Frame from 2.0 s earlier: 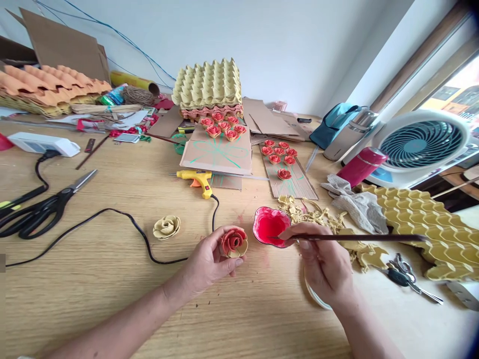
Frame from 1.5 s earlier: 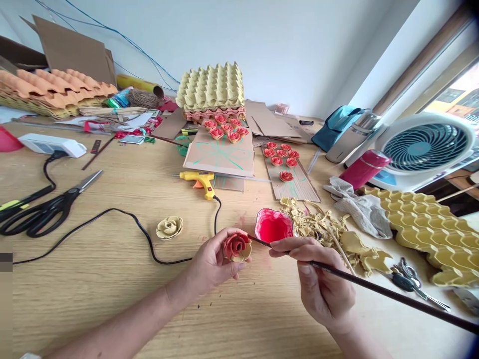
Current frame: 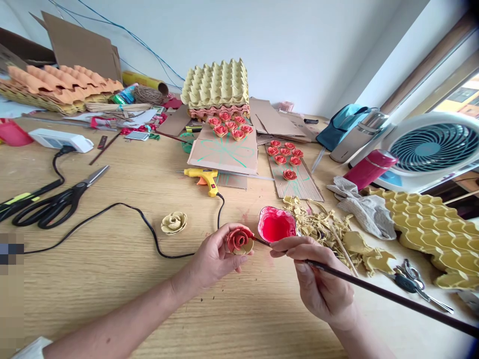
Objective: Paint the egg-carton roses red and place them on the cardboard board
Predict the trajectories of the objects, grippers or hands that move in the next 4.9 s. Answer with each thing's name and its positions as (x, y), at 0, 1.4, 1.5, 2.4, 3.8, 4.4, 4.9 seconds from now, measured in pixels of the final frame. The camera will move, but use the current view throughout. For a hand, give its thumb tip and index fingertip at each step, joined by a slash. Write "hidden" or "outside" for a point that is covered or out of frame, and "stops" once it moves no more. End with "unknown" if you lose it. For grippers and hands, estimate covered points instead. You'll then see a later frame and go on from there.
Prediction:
long dark paintbrush: (356, 281) (364, 236) (357, 227) (336, 224) (331, 306) (319, 306) (313, 308)
right hand: (297, 264)/(284, 259) (308, 238)/(306, 232) (303, 236)/(300, 230) (296, 235)/(284, 238) (285, 274)/(270, 274) (278, 276)/(262, 275) (280, 278)/(261, 279)

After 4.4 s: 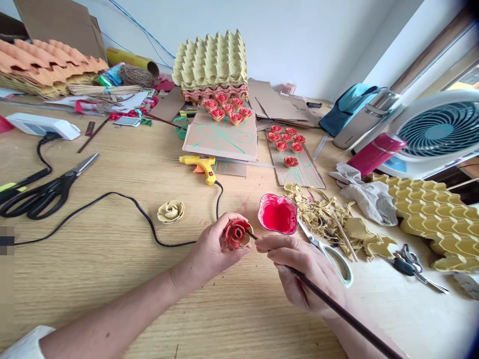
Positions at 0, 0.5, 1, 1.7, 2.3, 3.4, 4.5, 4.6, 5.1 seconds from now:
long dark paintbrush: (322, 293) (315, 295) (327, 291) (332, 289) (364, 238) (361, 265) (363, 269) (362, 275) (359, 269)
right hand: (279, 264)/(263, 263) (281, 265)/(262, 267) (284, 265)/(272, 265) (285, 264)/(273, 264) (302, 232)/(292, 229) (311, 249)/(301, 250) (309, 253)/(297, 255) (309, 255)/(296, 257) (305, 255)/(291, 257)

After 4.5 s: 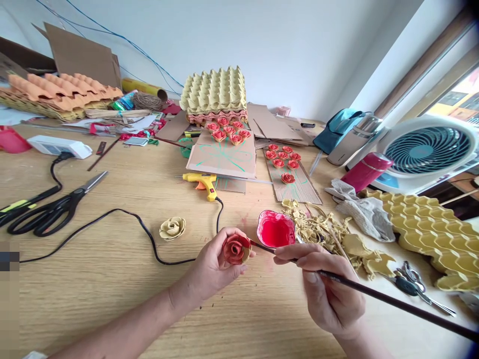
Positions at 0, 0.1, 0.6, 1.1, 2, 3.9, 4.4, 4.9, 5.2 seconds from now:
long dark paintbrush: (356, 286) (355, 292) (353, 286) (355, 284) (352, 291) hidden (336, 240) (322, 240) (324, 242)
left hand: (252, 269)/(244, 242) (252, 270)/(244, 243) (252, 265)/(243, 241) (247, 271)/(248, 247) (249, 263)/(241, 240) (246, 258)/(236, 237) (250, 256)/(238, 236) stops

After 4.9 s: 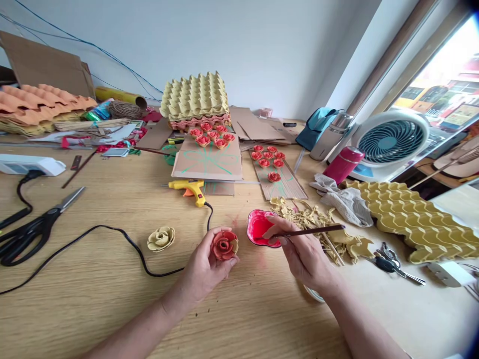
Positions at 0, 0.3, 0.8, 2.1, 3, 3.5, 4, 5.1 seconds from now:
red-painted egg-carton rose: (225, 245) (224, 246) (226, 248) (231, 256) (230, 255) (229, 253) (227, 248) (229, 255)
long dark paintbrush: (305, 232) (307, 234) (347, 246) (319, 291) (331, 289) (330, 291) (321, 239) (329, 272)
left hand: (239, 258)/(228, 235) (241, 258)/(230, 237) (242, 260)/(232, 238) (239, 267)/(239, 244) (239, 266)/(238, 245) (240, 264)/(235, 243) (239, 264)/(231, 240) (236, 266)/(236, 245)
right hand: (281, 238)/(265, 225) (283, 241)/(267, 225) (297, 244)/(283, 235) (281, 276)/(257, 264) (278, 277)/(256, 269) (281, 277)/(262, 272) (286, 243)/(267, 223) (279, 267)/(258, 255)

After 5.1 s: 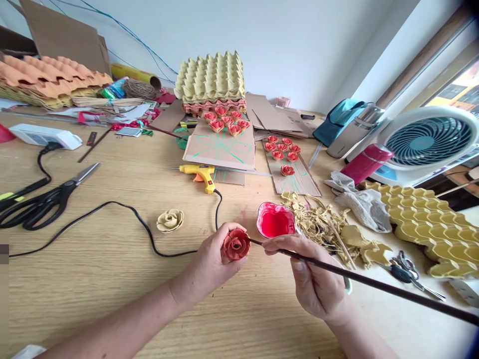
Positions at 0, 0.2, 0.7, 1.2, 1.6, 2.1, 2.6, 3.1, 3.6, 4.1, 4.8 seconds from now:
red-painted egg-carton rose: (236, 244) (236, 245) (236, 245) (235, 243) (233, 240) (233, 240) (236, 243) (232, 239) (231, 236) (231, 236) (234, 240)
long dark paintbrush: (353, 276) (354, 281) (353, 267) (355, 266) (357, 266) (354, 288) (358, 289) (359, 278) (353, 289) (361, 269) (329, 234)
left hand: (243, 256)/(244, 235) (242, 256)/(244, 235) (242, 255)/(244, 235) (244, 253)/(243, 233) (247, 253)/(241, 232) (246, 252)/(241, 231) (243, 254)/(243, 235) (246, 251)/(240, 231) (248, 248)/(238, 229) (247, 252)/(237, 224) (250, 255)/(243, 231)
right hand: (293, 263)/(271, 248) (296, 264)/(271, 251) (296, 259)/(278, 251) (302, 258)/(284, 253) (302, 257)/(283, 254) (298, 267)/(277, 262) (296, 272)/(276, 265) (302, 266)/(282, 264) (300, 274)/(277, 267) (305, 255)/(287, 252) (297, 239)/(281, 214)

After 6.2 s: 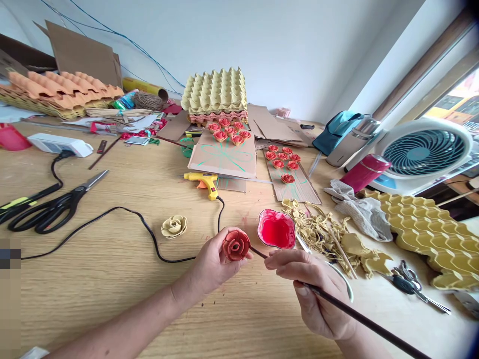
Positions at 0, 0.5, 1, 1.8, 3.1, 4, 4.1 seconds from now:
red-painted egg-carton rose: (236, 245) (235, 243) (235, 241) (237, 246) (238, 250) (241, 255) (242, 254)
long dark paintbrush: (335, 301) (336, 307) (338, 302) (345, 301) (352, 242) (347, 232) (346, 231)
left hand: (251, 263)/(244, 240) (257, 261)/(243, 239) (253, 257)/(244, 240) (251, 264)/(244, 242) (251, 269)/(246, 237) (247, 276)/(250, 245) (246, 277)/(250, 245)
right hand: (299, 284)/(275, 281) (293, 285)/(272, 280) (299, 286)/(276, 279) (295, 280)/(274, 275) (317, 246)/(308, 240) (321, 236)/(313, 231) (321, 234)/(312, 230)

